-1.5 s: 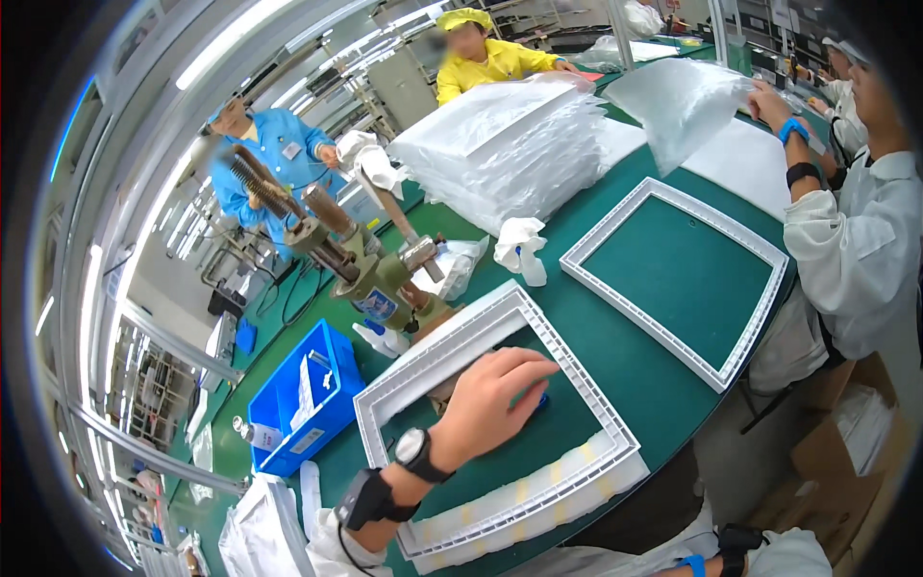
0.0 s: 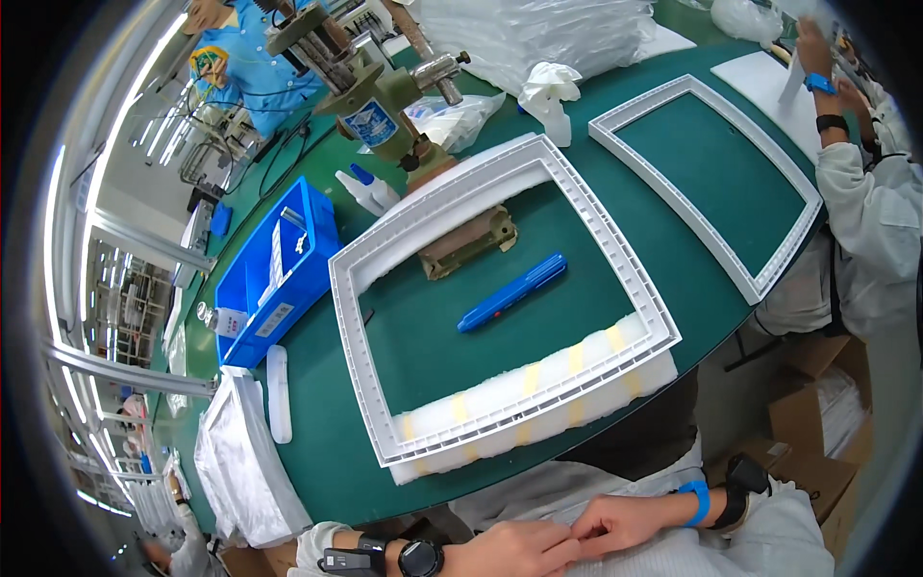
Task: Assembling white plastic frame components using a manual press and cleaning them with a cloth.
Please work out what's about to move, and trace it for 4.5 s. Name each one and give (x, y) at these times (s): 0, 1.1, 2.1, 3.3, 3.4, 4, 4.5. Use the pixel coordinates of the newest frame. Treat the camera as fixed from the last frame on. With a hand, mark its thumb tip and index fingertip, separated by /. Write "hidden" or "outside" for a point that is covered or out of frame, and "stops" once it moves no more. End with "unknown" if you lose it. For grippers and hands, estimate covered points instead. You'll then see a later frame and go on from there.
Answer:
left hand: (564, 571)/(561, 556) outside/(562, 571) (530, 545)/(530, 540) (507, 424)/(513, 418) (507, 424)/(513, 418) (503, 428)/(508, 420) (504, 438)/(515, 424)
right hand: (573, 555)/(570, 559) (576, 568)/(571, 569) outside outside outside outside outside

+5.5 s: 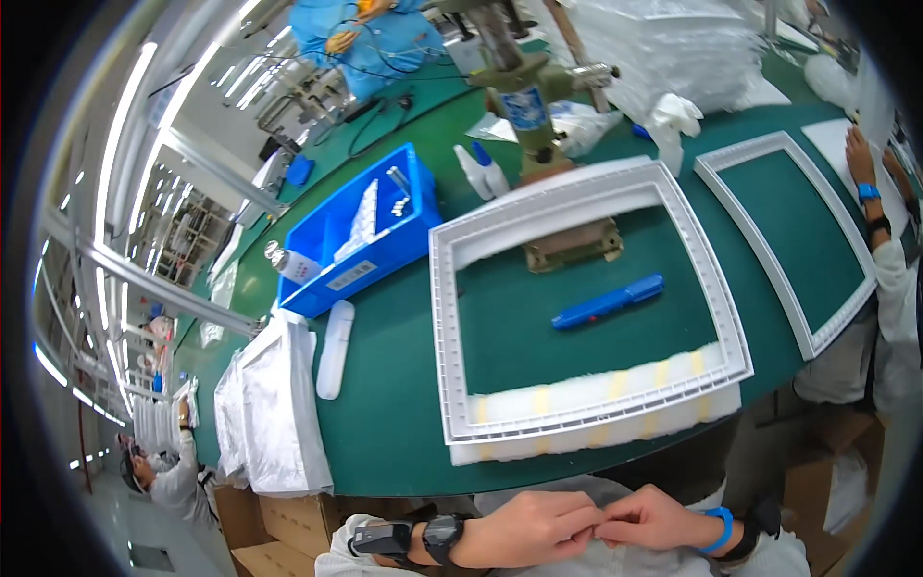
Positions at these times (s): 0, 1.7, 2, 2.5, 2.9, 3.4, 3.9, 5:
white rectangular plastic frame: (584, 306) (584, 306) (584, 306) (584, 306) (570, 310) (597, 306) (597, 292) (600, 292)
blue marker pen: (607, 301) (607, 301) (607, 301) (607, 301) (607, 301) (607, 301) (590, 305) (612, 323)
left hand: (586, 530)/(596, 521) (431, 330)/(424, 334) (428, 328)/(419, 333) (417, 318)/(420, 329) (426, 322)/(443, 316) (449, 316)/(467, 304) (453, 314)/(469, 296) (449, 316)/(467, 297)
right hand: (599, 533)/(599, 539) outside outside (662, 518)/(653, 525) (783, 254)/(768, 270) (714, 196)/(713, 184) (597, 319)/(578, 296) (615, 326)/(591, 330)

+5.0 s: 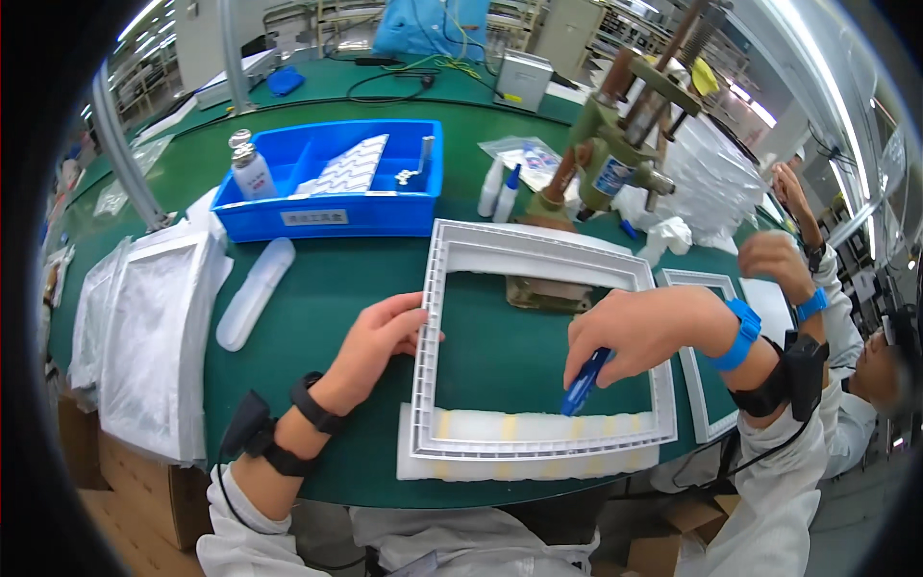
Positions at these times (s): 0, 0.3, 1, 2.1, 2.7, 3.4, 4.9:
white rectangular plastic frame: (545, 343) (544, 351) (545, 346) (536, 363) (535, 360) (542, 358) (546, 349)
blue marker pen: (588, 375) (583, 408) (567, 324) (595, 353) (609, 348) (548, 373) (548, 373)
left hand: (423, 313)/(435, 300) (419, 311)/(435, 302) (421, 316)/(436, 303) (410, 316)/(426, 306) (405, 313)/(421, 304) (423, 330)/(428, 319) (383, 265)/(379, 259)
right hand: (594, 378)/(565, 375) (604, 407)/(580, 408) (564, 299)/(553, 303) (619, 348)/(605, 344) (634, 345)/(620, 344) (571, 361)/(574, 376) (720, 100)/(714, 88)

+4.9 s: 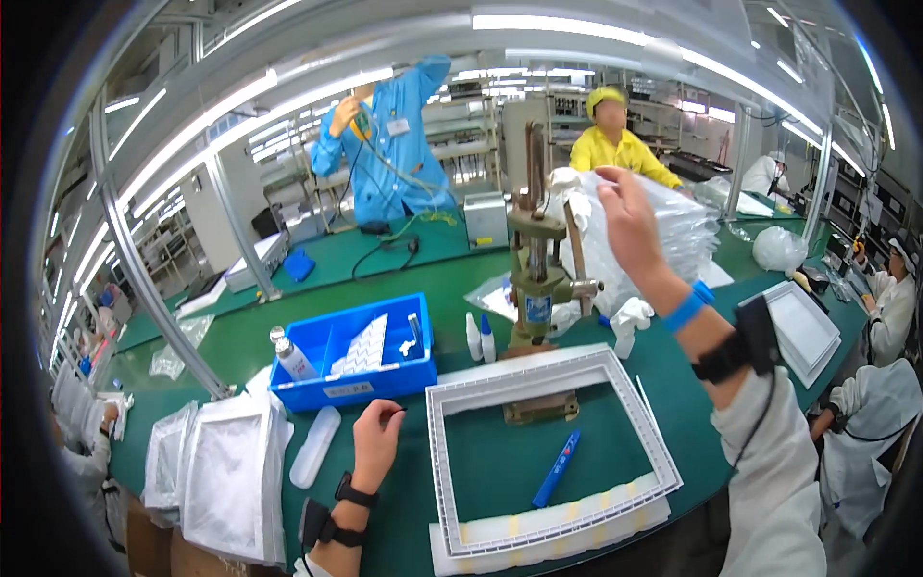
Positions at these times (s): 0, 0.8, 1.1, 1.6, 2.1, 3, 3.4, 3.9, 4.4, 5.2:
cloth-wrapped press lever: (573, 224) (579, 229) (581, 237) (584, 237) (581, 247) (599, 266) (598, 262) (597, 257) (599, 268) (599, 260)
small black metal pin: (401, 411) (451, 387) (495, 355) (524, 358) stops
left hand: (404, 415)/(401, 411) (446, 390)/(444, 385) (494, 360)/(491, 354) (524, 356)/(515, 350) (528, 359)/(521, 353) stops
right hand: (602, 184)/(599, 173) (575, 161)/(565, 168) (593, 176)/(582, 179) (582, 166)/(577, 169) (576, 160)/(572, 161) (616, 226)/(606, 226) (615, 211)/(599, 208) (608, 201)/(594, 199) (618, 235)/(611, 232) (621, 208)/(610, 209)

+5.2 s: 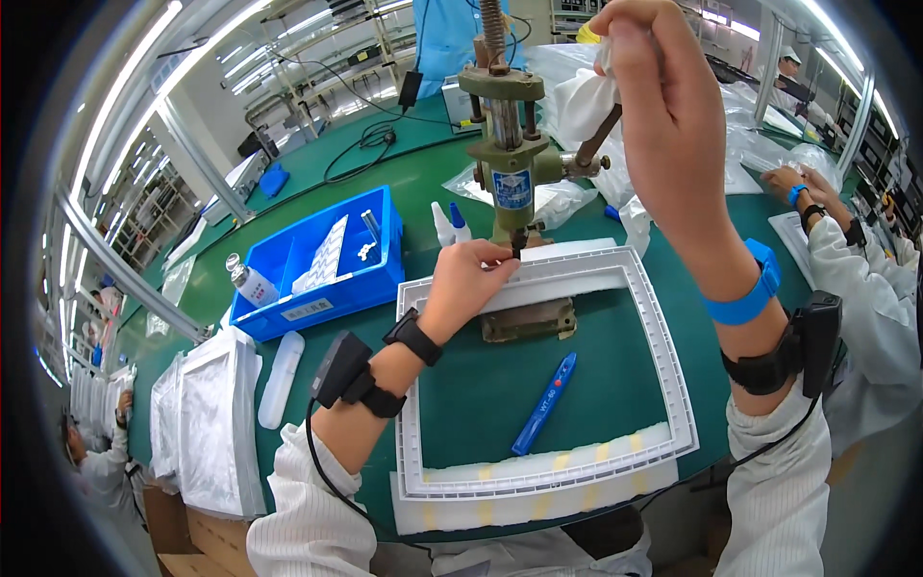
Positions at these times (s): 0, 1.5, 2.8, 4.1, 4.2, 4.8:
cloth-wrapped press lever: (597, 115) (597, 155) (602, 198) (601, 253) (602, 254) (607, 247)
right hand: (629, 35)/(611, 38) (658, 121)/(637, 114) (666, 221)/(648, 214) (586, 353)/(599, 355) (585, 352)/(598, 354) (591, 355)/(606, 358)

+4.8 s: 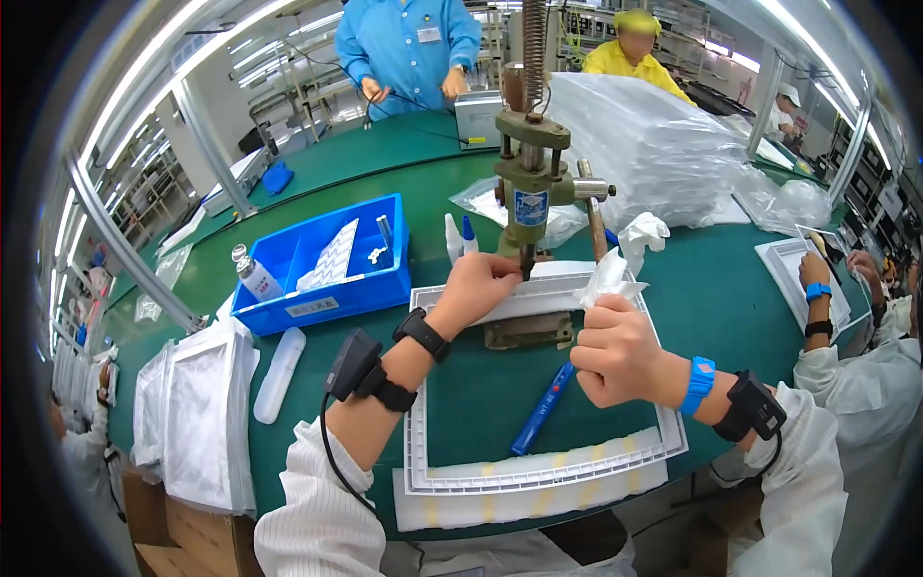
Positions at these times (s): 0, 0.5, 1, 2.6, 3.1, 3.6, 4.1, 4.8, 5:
white rectangular plastic frame: (541, 385) (541, 385) (541, 385) (541, 385) (541, 385) (541, 385) (536, 385) (574, 430) (621, 462)
cloth-wrapped press lever: (607, 265) (616, 259) (615, 260) (606, 269) (601, 269) (617, 203) (561, 121) stops
small black metal pin: (525, 276) (526, 273) (528, 272) (526, 275) (525, 276) (523, 272) (480, 295) hidden hidden
left hand: (519, 279)/(516, 273) (524, 277)/(515, 272) (524, 278)/(517, 271) (522, 281)/(515, 273) (521, 282)/(516, 275) (516, 279)/(512, 273) (480, 297)/(479, 291) (476, 355)/(479, 344) (482, 472)/(497, 458)
right hand: (588, 363)/(602, 366) (625, 344)/(628, 353) (620, 354)/(622, 359) (595, 360)/(605, 366) (578, 357)/(586, 361) (657, 185)/(638, 186) (652, 174)/(638, 155) (720, 436)/(720, 409) (750, 479)/(747, 460)

